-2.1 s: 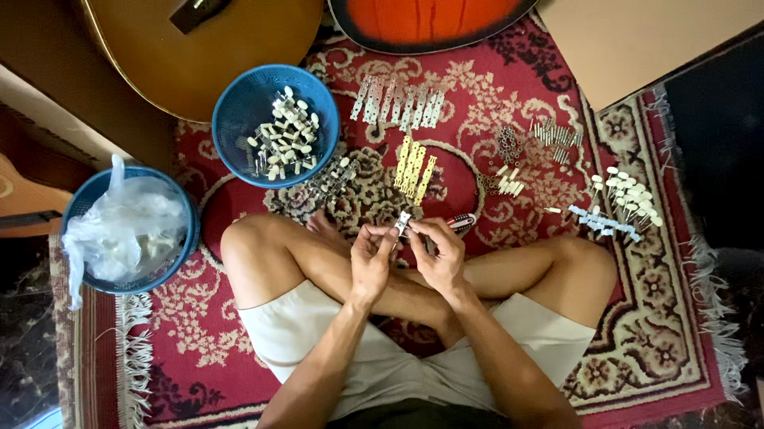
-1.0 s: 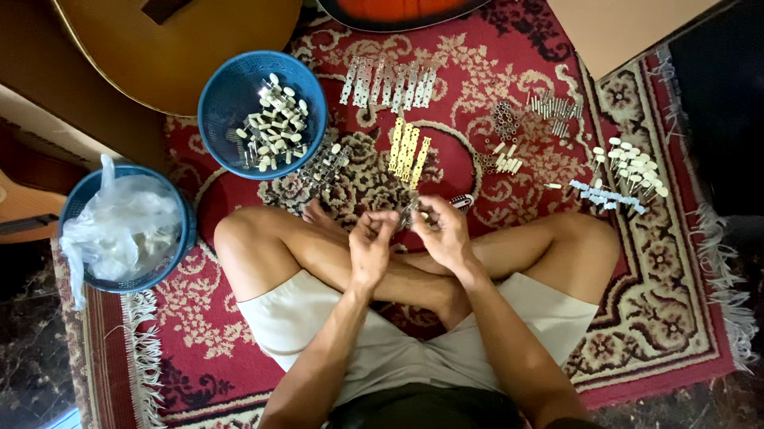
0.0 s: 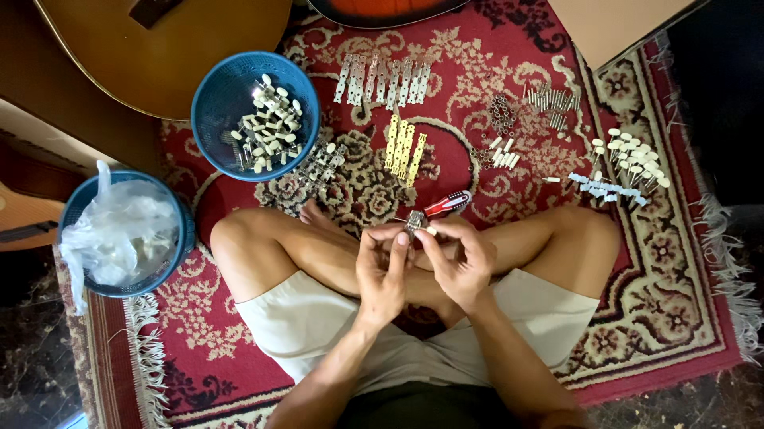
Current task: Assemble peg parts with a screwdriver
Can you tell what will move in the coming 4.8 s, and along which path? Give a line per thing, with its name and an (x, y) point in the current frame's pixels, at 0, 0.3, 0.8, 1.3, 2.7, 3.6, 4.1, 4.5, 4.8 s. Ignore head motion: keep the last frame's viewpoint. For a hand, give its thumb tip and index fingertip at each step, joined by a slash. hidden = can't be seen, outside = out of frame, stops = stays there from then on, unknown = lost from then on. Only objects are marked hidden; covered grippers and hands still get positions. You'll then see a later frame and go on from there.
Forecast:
metal tuner plate with white-knobbed peg: (414, 223) (415, 226) (400, 229) (366, 228) (384, 230) (388, 229) stops
left hand: (403, 234)/(402, 230) (406, 245)/(402, 239) (393, 234)/(392, 231) (359, 225)/(359, 226) (378, 234)/(375, 230) (378, 234)/(376, 225) (378, 236)/(376, 226) (378, 237)/(378, 227) (386, 238)/(382, 231)
right hand: (416, 230)/(429, 222) (420, 240)/(436, 237) (407, 229)/(414, 218) (405, 226)/(408, 220) (392, 231)/(391, 227) (400, 229)/(399, 228) stops

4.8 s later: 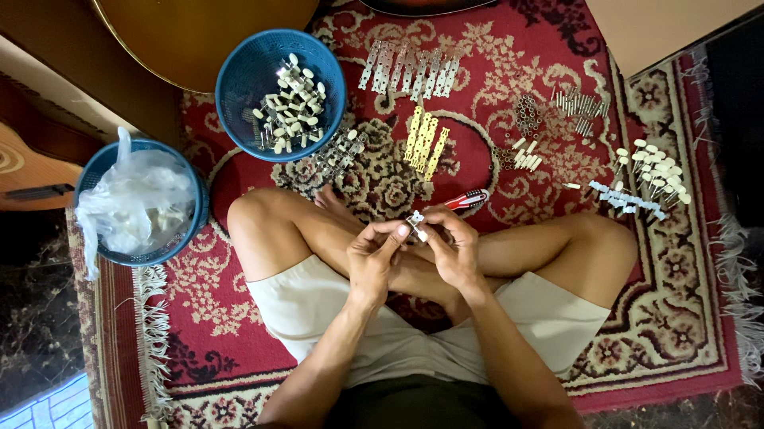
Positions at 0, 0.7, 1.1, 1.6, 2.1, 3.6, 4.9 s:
left hand: (407, 230)/(403, 222) (410, 224)/(408, 220) (410, 225)/(406, 222) (415, 231)/(412, 232) (401, 221)/(404, 232) (411, 227)/(412, 236) (414, 232)/(416, 233)

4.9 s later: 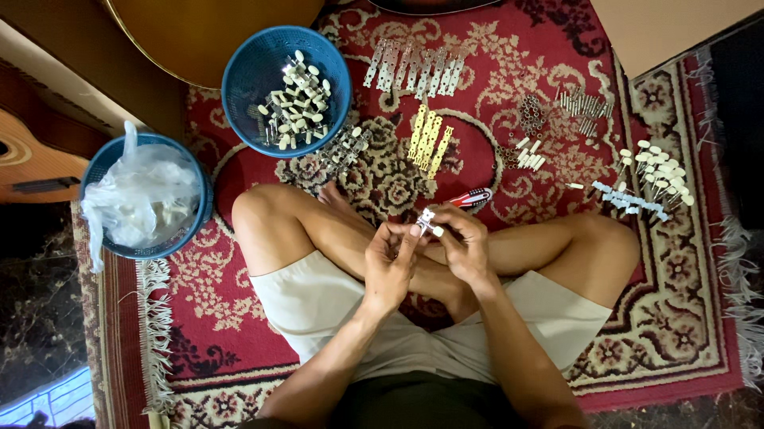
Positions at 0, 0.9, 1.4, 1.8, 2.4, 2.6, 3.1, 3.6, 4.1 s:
metal tuner plate with white-knobbed peg: (424, 222) (414, 228) (409, 230) (408, 228) (417, 233) (419, 237) (423, 244) (430, 244) (425, 234)
left hand: (416, 228)/(418, 230) (408, 225)/(409, 233) (409, 224)/(414, 236) (401, 228)/(404, 235) (410, 240)/(407, 237) (416, 248)/(409, 241) (420, 254)/(413, 249) (425, 253)/(416, 247) (419, 244)/(414, 244)
right hand: (431, 224)/(429, 223) (426, 231)/(425, 225) (427, 232)/(429, 225) (449, 224)/(447, 220) (435, 252)/(428, 238) (432, 246)/(430, 237) (438, 243)/(436, 235) (444, 242)/(449, 239) (441, 234)/(447, 229)

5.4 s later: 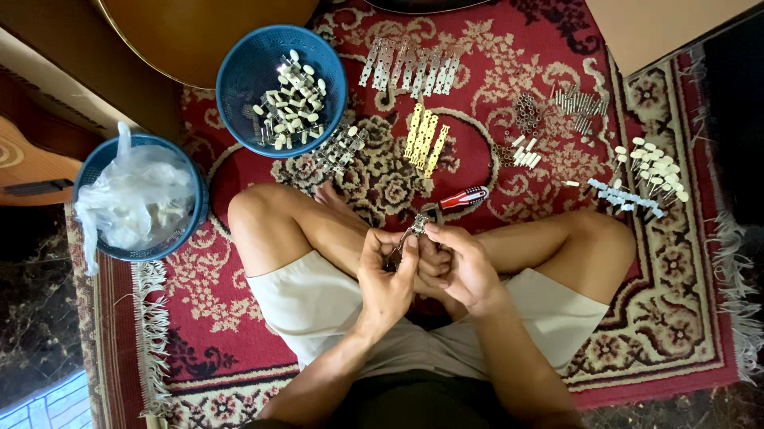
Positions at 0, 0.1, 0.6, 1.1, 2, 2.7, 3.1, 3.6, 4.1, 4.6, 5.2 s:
left hand: (410, 239)/(404, 240) (408, 239)/(404, 240) (402, 238)/(399, 239) (402, 236)/(402, 236) (411, 240)/(412, 241) (415, 238)/(415, 240) (414, 244)/(414, 245) (414, 235)/(413, 237) (409, 235)/(410, 235) (404, 233)/(401, 221) (410, 237)/(411, 235)
right hand: (430, 229)/(428, 252) (430, 228)/(431, 248) (449, 228)/(424, 222) (432, 216)/(418, 207) (421, 234)/(415, 224) (422, 231)/(420, 226) (425, 232)/(425, 237) (409, 236)/(404, 220) (408, 229)/(402, 226) (421, 245)/(414, 236) (414, 235)/(414, 228)

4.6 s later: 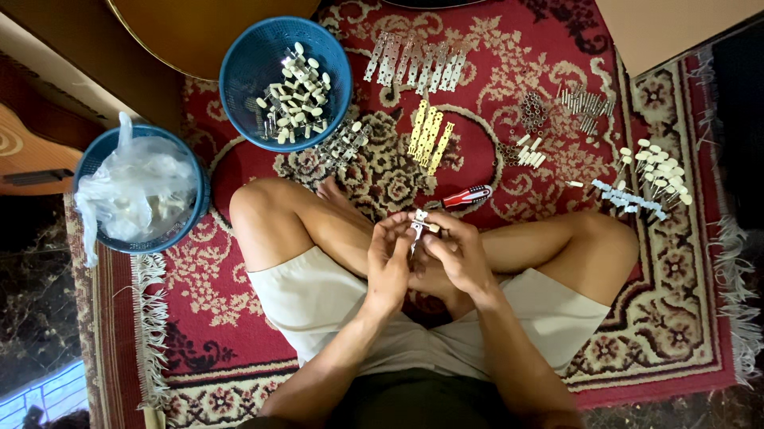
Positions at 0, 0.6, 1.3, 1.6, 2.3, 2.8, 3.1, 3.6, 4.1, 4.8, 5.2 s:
metal tuner plate with white-knobbed peg: (418, 226) (421, 228) (422, 224) (420, 228) (419, 245) (418, 229) (409, 212) (406, 206) (413, 215) (416, 227) (417, 229)
left hand: (407, 230)/(404, 218) (413, 234)/(414, 233) (412, 232)/(411, 223) (413, 240)/(410, 220) (427, 238)/(426, 229) (420, 233)/(421, 221) (409, 220)/(410, 208) (405, 217)/(405, 201) (412, 223)/(410, 206) (418, 235)/(417, 220) (419, 238)/(419, 223)
right hand: (424, 243)/(417, 233) (417, 232)/(418, 226) (421, 233)/(426, 221) (418, 233)/(425, 224) (423, 229)/(426, 222) (421, 221)/(421, 220) (448, 200)/(450, 196) (425, 202)/(429, 193) (449, 221)/(451, 211) (428, 224)/(411, 205) (425, 227)/(413, 203)

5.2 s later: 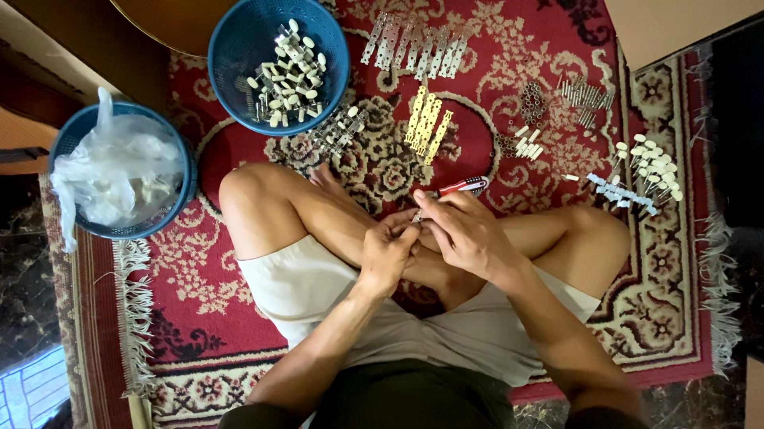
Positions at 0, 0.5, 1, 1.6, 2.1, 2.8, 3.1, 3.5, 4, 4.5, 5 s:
metal tuner plate with white-knobbed peg: (415, 220) (416, 221) (421, 216) (423, 216) (422, 215) (424, 217) (417, 197) (410, 188) stops
red and white screwdriver: (464, 186) (464, 186) (464, 186) (464, 186) (464, 186) (464, 186) (458, 191) (476, 189) (443, 190) (431, 186) (427, 191)
left hand: (418, 230)/(417, 214) (421, 228)/(421, 213) (420, 227)/(420, 212) (420, 229)/(419, 214) (419, 227)/(417, 212) (421, 228)/(421, 215) (414, 211)/(414, 196) (409, 199)/(407, 187) stops
right hand: (426, 219)/(415, 194) (429, 219)/(412, 205) (433, 223)/(425, 211) (433, 222)/(430, 222) (433, 226)/(431, 228) (448, 220)/(446, 218) (474, 208)/(467, 186) (481, 203)/(480, 175) (449, 199)/(463, 166) (442, 197)/(456, 162) (441, 201)/(446, 167)

